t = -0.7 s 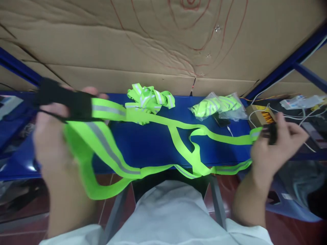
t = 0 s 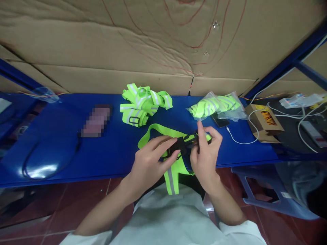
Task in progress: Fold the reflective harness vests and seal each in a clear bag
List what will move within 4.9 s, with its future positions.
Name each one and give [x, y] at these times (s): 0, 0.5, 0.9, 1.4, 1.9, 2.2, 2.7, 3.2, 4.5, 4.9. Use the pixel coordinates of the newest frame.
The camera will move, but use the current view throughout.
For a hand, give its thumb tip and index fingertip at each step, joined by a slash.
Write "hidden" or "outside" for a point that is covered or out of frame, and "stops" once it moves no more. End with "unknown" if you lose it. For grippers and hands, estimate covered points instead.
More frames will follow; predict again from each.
neon green reflective harness vest: [175, 155] [175, 154] [173, 151] [175, 148] [178, 140] [175, 142] [170, 142] [169, 144] [167, 144] [171, 145]
left hand: [176, 151]/[177, 141] [177, 147]/[178, 139] [175, 143]/[176, 132] [174, 139]/[178, 126] [175, 125]/[172, 109] [172, 123]/[173, 121] [168, 117]/[171, 115] [168, 117]/[172, 117] [178, 136]/[182, 133] [181, 148]/[184, 139]
right hand: [199, 143]/[201, 121] [194, 143]/[193, 122] [185, 146]/[185, 126] [179, 152]/[178, 135] [180, 102]/[180, 112] [176, 108]/[173, 116] [170, 117]/[167, 116] [170, 117]/[168, 118] [168, 111]/[181, 120] [170, 115]/[170, 114]

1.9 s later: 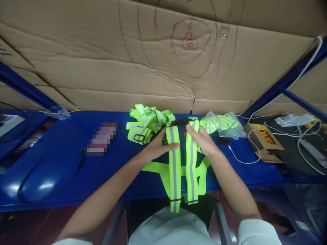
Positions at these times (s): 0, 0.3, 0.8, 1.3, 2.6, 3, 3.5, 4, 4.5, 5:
neon green reflective harness vest: [182, 160] [180, 162] [175, 162] [173, 163] [172, 164] [176, 165] [171, 171] [174, 163] [174, 169] [175, 164]
left hand: [180, 145]/[177, 129] [177, 142]/[177, 140] [173, 136]/[175, 134] [173, 137]/[176, 136] [183, 156]/[186, 152] [186, 168]/[188, 158] [182, 165]/[183, 161] [186, 171]/[190, 162] [186, 164]/[189, 159] [184, 167]/[189, 160]
right hand: [185, 124]/[184, 132] [181, 128]/[178, 134] [175, 137]/[171, 135] [175, 136]/[173, 136] [174, 132]/[185, 139] [176, 135]/[175, 134] [173, 157]/[172, 138] [175, 142]/[184, 147] [177, 142]/[172, 139] [175, 147]/[172, 138]

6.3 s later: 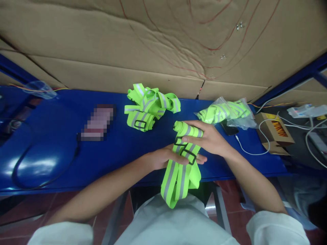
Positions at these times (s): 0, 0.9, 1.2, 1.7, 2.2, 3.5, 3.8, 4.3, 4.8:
neon green reflective harness vest: [184, 158] [188, 142] [190, 140] [189, 142] [192, 138] [188, 144] [187, 146] [184, 148] [181, 154]
left hand: [189, 164]/[202, 155] [190, 146]/[186, 150] [190, 146]/[186, 141] [193, 153]/[190, 144] [192, 148]/[195, 148] [187, 154]/[190, 146] [192, 156]/[193, 150] [192, 156]/[189, 157] [194, 155]/[196, 157]
right hand: [182, 140]/[180, 124] [195, 125]/[198, 103] [191, 125]/[198, 101] [189, 123]/[197, 100] [194, 119]/[201, 97] [200, 120]/[194, 124] [197, 120]/[188, 126] [196, 120]/[188, 126] [191, 130]/[177, 130]

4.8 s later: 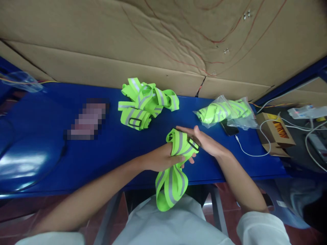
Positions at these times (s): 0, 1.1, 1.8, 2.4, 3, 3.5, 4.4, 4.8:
neon green reflective harness vest: [178, 157] [183, 151] [192, 135] [185, 141] [187, 140] [184, 140] [181, 148] [181, 149]
left hand: [192, 158]/[195, 159] [194, 165]/[192, 158] [187, 139]/[182, 129] [189, 149]/[184, 131] [189, 162]/[190, 161] [191, 158]/[186, 161] [189, 175]/[191, 165] [190, 167]/[196, 161]
right hand: [189, 130]/[175, 129] [184, 134]/[184, 124] [199, 123]/[206, 110] [187, 136]/[193, 120] [189, 133]/[192, 119] [189, 127]/[185, 129] [178, 156]/[183, 119] [178, 151]/[175, 130]

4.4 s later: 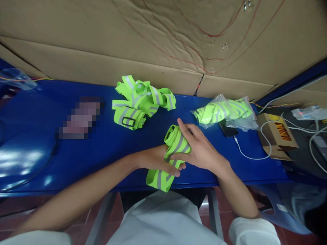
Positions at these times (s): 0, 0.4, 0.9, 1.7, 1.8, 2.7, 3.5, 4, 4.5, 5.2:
neon green reflective harness vest: [175, 150] [174, 151] [182, 139] [177, 146] [177, 144] [171, 141] [173, 135] [172, 135] [172, 135] [155, 133]
clear plastic bag: hidden hidden hidden hidden hidden [250, 126] [247, 123] [253, 120] [326, 83] [190, 142]
folded green vest in clear bag: [240, 110] [240, 110] [240, 110] [240, 110] [240, 110] [240, 110] [240, 110] [248, 106] [252, 113] [252, 113]
left hand: [181, 179]/[185, 168] [183, 171]/[190, 164] [184, 156]/[182, 158] [182, 164]/[178, 136] [183, 157]/[175, 136] [177, 131]/[173, 134] [174, 126]/[171, 127] [174, 126]/[171, 128] [171, 125]/[171, 126] [161, 116]/[166, 124]
right hand: [172, 158]/[177, 119] [172, 153]/[169, 130] [181, 135]/[182, 128] [176, 135]/[178, 132] [177, 133]/[175, 130] [173, 133]/[168, 132] [254, 114]/[254, 117] [271, 111]/[273, 106] [321, 86]/outside [199, 122]/[195, 120]

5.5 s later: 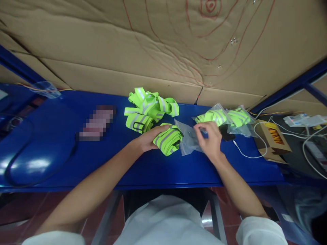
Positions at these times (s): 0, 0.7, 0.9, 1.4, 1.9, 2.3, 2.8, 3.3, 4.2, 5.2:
neon green reflective harness vest: [168, 140] [170, 141] [169, 143] [175, 145] [174, 141] [171, 131] [173, 131] [173, 130] [171, 119] [177, 124]
clear plastic bag: [189, 137] [188, 122] [188, 121] [189, 126] [188, 122] [186, 117] [190, 115] [189, 119] [181, 112] [176, 116]
left hand: [172, 126]/[174, 133] [173, 130]/[175, 133] [172, 130]/[176, 130] [179, 134]/[177, 138] [179, 133]/[176, 132] [172, 123]/[168, 124] [171, 120]/[170, 122] [172, 121]/[169, 124] [165, 119]/[164, 115] [176, 130]/[170, 124]
right hand: [194, 129]/[193, 128] [183, 141]/[179, 132] [181, 143]/[178, 129] [183, 141]/[178, 136] [190, 133]/[186, 133] [187, 135]/[182, 132] [189, 135]/[187, 133] [186, 139]/[185, 140] [172, 131]/[174, 120] [185, 124]/[183, 125]

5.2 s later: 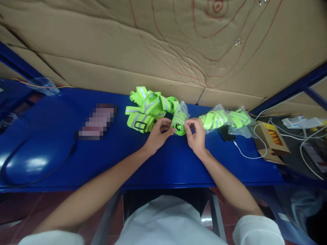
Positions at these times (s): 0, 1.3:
left hand: [178, 130]/[172, 123] [175, 123]/[172, 128]
right hand: [187, 124]/[186, 124] [179, 130]/[178, 120]

